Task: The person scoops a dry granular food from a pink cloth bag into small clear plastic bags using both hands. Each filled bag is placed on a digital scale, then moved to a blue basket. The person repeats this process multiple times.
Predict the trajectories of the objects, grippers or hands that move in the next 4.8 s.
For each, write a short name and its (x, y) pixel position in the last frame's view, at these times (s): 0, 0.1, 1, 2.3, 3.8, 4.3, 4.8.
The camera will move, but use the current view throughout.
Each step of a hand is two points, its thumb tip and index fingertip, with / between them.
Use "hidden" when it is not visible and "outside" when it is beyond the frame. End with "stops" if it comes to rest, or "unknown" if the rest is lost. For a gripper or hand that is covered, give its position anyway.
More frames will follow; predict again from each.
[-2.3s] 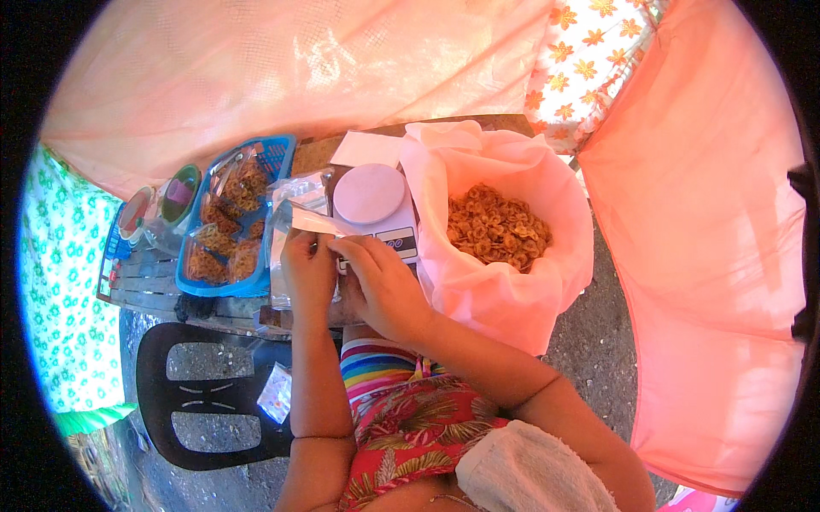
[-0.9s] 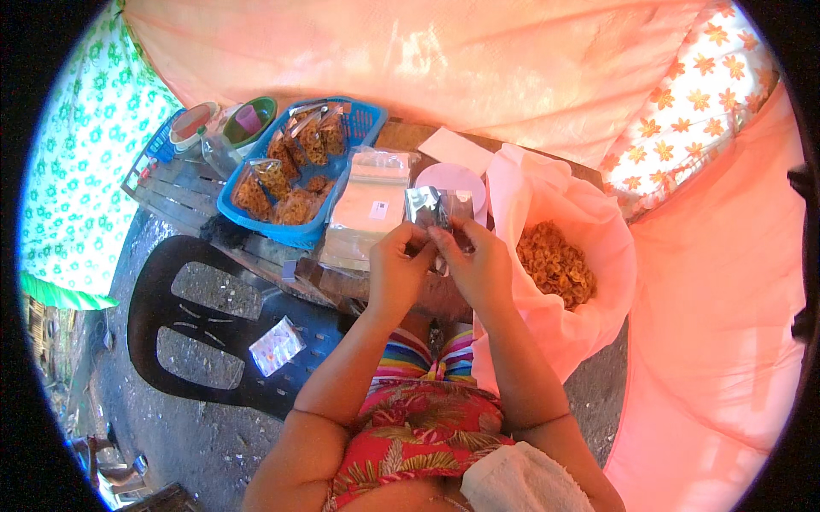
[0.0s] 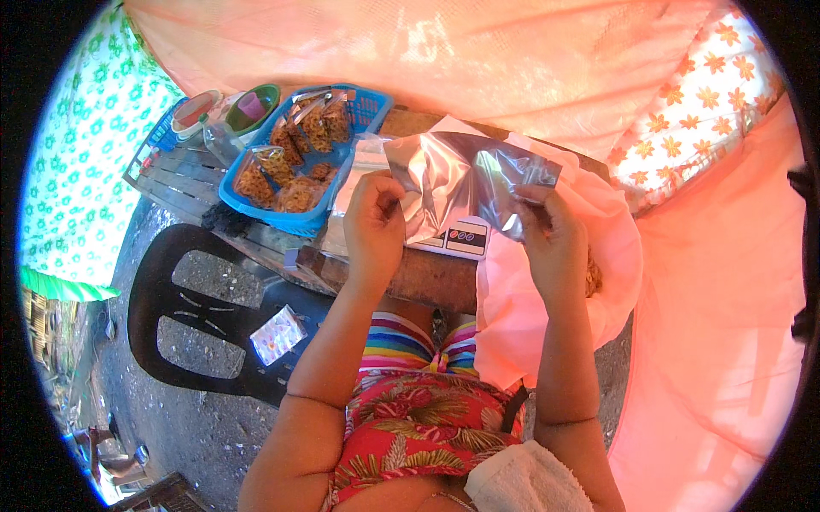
clear and silver foil pouch: (468, 186) (475, 189) (473, 202) (423, 205) (444, 221) (452, 230) (458, 236)
left hand: (400, 205)/(397, 192) (408, 205)/(397, 189) (415, 203)/(414, 210) (497, 243)/(523, 171) (459, 259)/(436, 171) (460, 273)/(439, 183) (467, 277)/(444, 191)
right hand: (520, 206)/(518, 198) (530, 203)/(538, 180) (526, 202)/(531, 200) (508, 209)/(502, 205) (584, 234)/(573, 224) (553, 250)/(549, 245) (578, 236)/(573, 230)

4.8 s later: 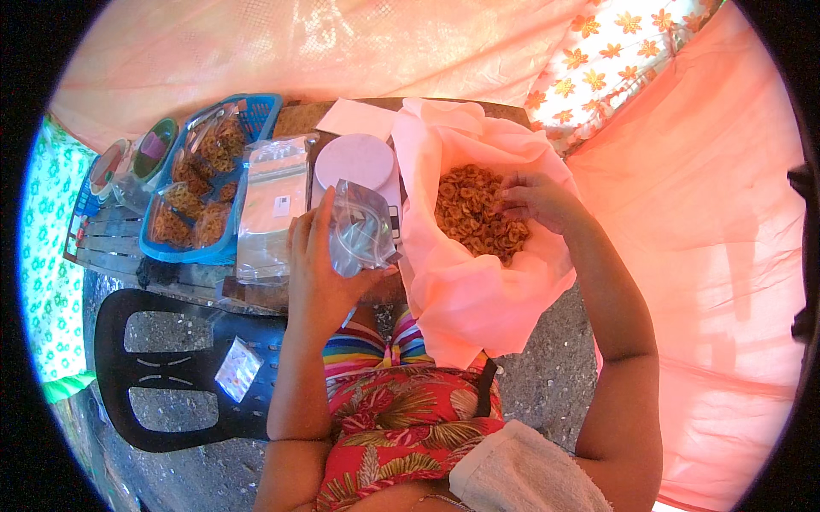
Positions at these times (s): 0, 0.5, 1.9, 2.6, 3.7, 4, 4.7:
clear and silver foil pouch: (360, 230) (357, 232) (387, 240) (416, 203) (406, 205) (406, 204) (392, 208)
left hand: (384, 270)/(331, 186) (382, 272)/(328, 190) (400, 282)/(362, 195) (435, 236)/(394, 154) (423, 232)/(389, 163) (424, 232)/(390, 163) (413, 237)/(370, 168)
right hand: (502, 191)/(496, 186) (511, 192)/(502, 187) (484, 217)/(481, 214) (430, 195)/(424, 180) (495, 163)/(490, 157) (456, 211)/(444, 190) (505, 227)/(484, 213)

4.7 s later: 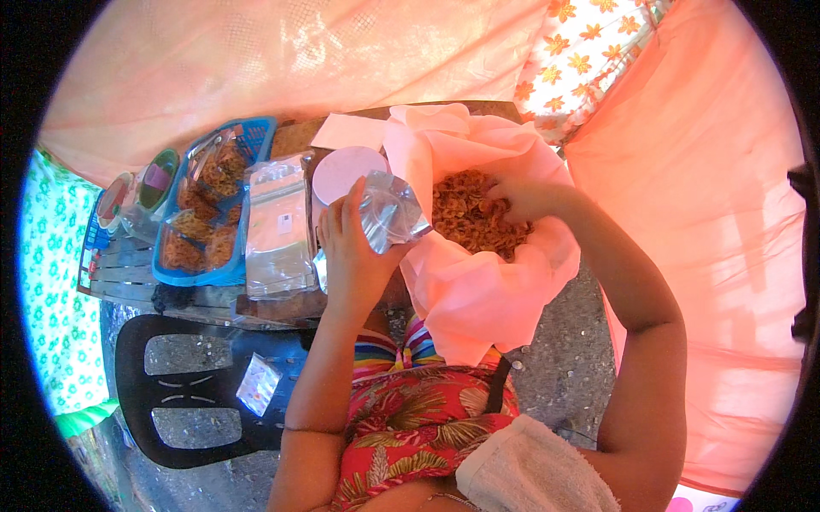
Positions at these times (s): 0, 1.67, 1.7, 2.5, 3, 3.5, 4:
clear and silver foil pouch: (387, 215) (378, 231) (376, 231) (385, 231) (391, 233) (403, 216) (405, 212)
left hand: (411, 241)/(361, 179) (404, 257)/(349, 197) (401, 258)/(345, 198) (404, 259)/(356, 194) (413, 262)/(360, 199) (429, 243)/(383, 177) (433, 229)/(393, 168)
right hand: (504, 221)/(482, 210) (472, 188)/(471, 187) (475, 190)/(473, 189) (465, 225)/(454, 216) (431, 212)/(414, 202) (443, 226)/(440, 211) (427, 199)/(417, 187)

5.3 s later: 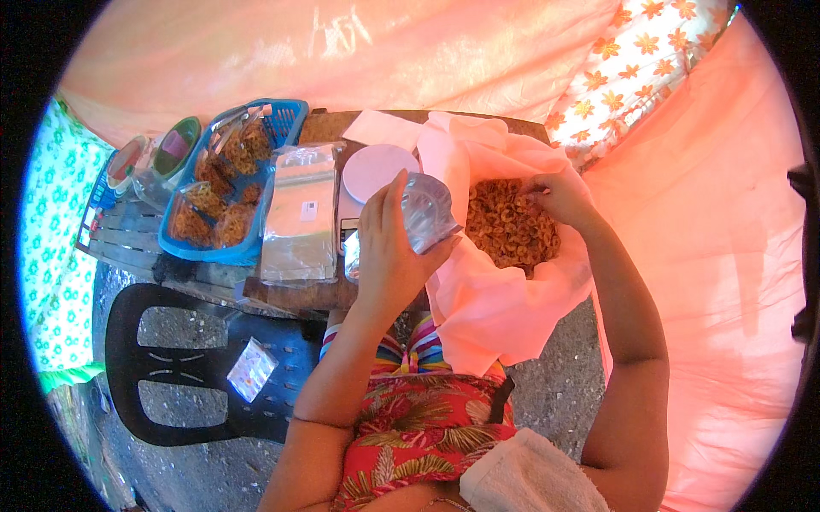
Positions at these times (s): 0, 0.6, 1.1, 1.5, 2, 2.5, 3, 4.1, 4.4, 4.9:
clear and silver foil pouch: (422, 215) (417, 223) (415, 225) (423, 234) (447, 236) (420, 229) (413, 223) (413, 232) (405, 231) (427, 221)
pink cloth bag of snacks: (509, 239) (509, 239) (509, 239) (506, 236) (502, 212) (505, 241) stops
left hand: (449, 238)/(401, 170) (441, 247)/(394, 179) (438, 248)/(395, 181) (448, 258)/(406, 187) (471, 264)/(451, 201) (446, 268)/(422, 194) (434, 273)/(401, 172) (438, 269)/(399, 181) (431, 270)/(392, 183) (451, 254)/(419, 172)
right hand: (533, 201)/(523, 196) (469, 199)/(462, 189) (549, 219)/(538, 212) (481, 143)/(484, 108) (495, 61)/(477, 49) (542, 185)/(546, 187) (515, 189)/(509, 165) (478, 223)/(468, 215) (538, 217)/(528, 208) (508, 176)/(503, 168)

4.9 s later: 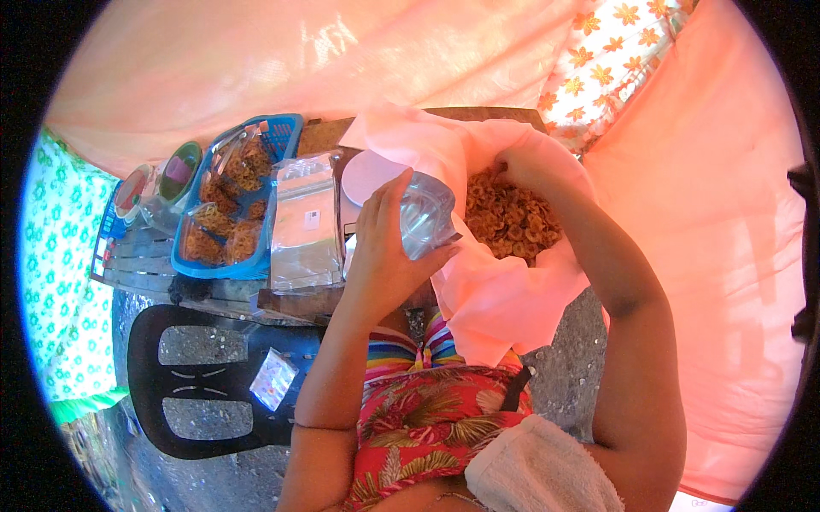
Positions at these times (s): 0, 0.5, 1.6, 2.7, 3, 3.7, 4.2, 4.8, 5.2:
clear and silver foil pouch: (422, 218) (439, 213) (409, 217) (409, 226) (408, 226) (409, 229) (409, 231) (400, 229) (400, 229)
left hand: (449, 247)/(408, 171) (461, 242)/(429, 168) (437, 246)/(390, 173) (437, 253)/(390, 183) (437, 253)/(387, 181) (437, 259)/(388, 185) (432, 261)/(390, 187) (427, 258)/(380, 184) (427, 259)/(379, 186)
right hand: (502, 165)/(497, 157) (519, 174)/(515, 174) (510, 206)/(513, 179) (521, 183)/(524, 185) (496, 181)/(492, 168) (486, 223)/(489, 182) (489, 237)/(468, 213) (510, 179)/(499, 175) (484, 198)/(479, 193)

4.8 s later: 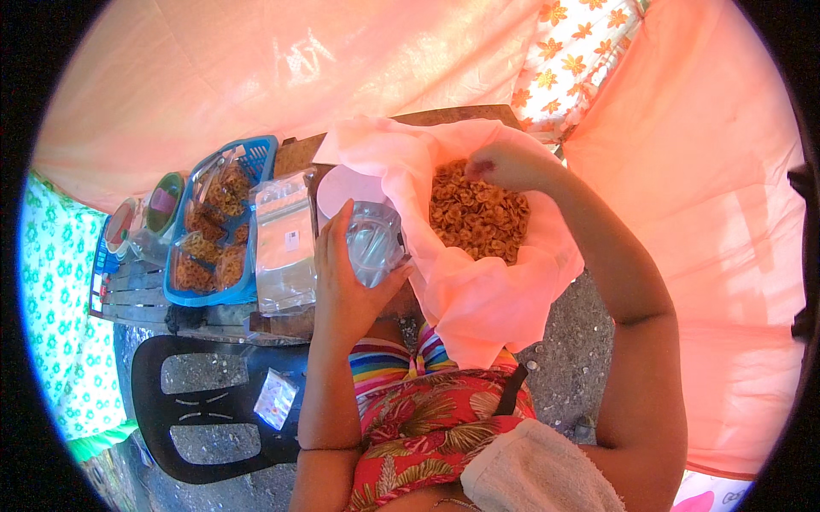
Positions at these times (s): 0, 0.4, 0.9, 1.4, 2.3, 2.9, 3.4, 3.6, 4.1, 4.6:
clear and silver foil pouch: (373, 243) (373, 243) (378, 242) (381, 242) (378, 209) (377, 213) (391, 215) (406, 211) (389, 201) (386, 207)
left hand: (404, 269)/(348, 201) (403, 270)/(348, 203) (409, 269)/(354, 201) (413, 270)/(354, 200) (413, 229)/(351, 171) (415, 231)/(346, 176) (424, 235)/(364, 178) (437, 225)/(384, 167) (425, 218)/(364, 160) (425, 223)/(358, 169)
right hand: (483, 179)/(472, 176) (459, 200)/(454, 197) (477, 196)/(478, 198) (445, 184)/(432, 182) (475, 176)/(476, 163) (468, 156)/(466, 154) (481, 162)/(479, 162) (466, 155)/(461, 153) (464, 183)/(463, 168) (478, 211)/(472, 185)

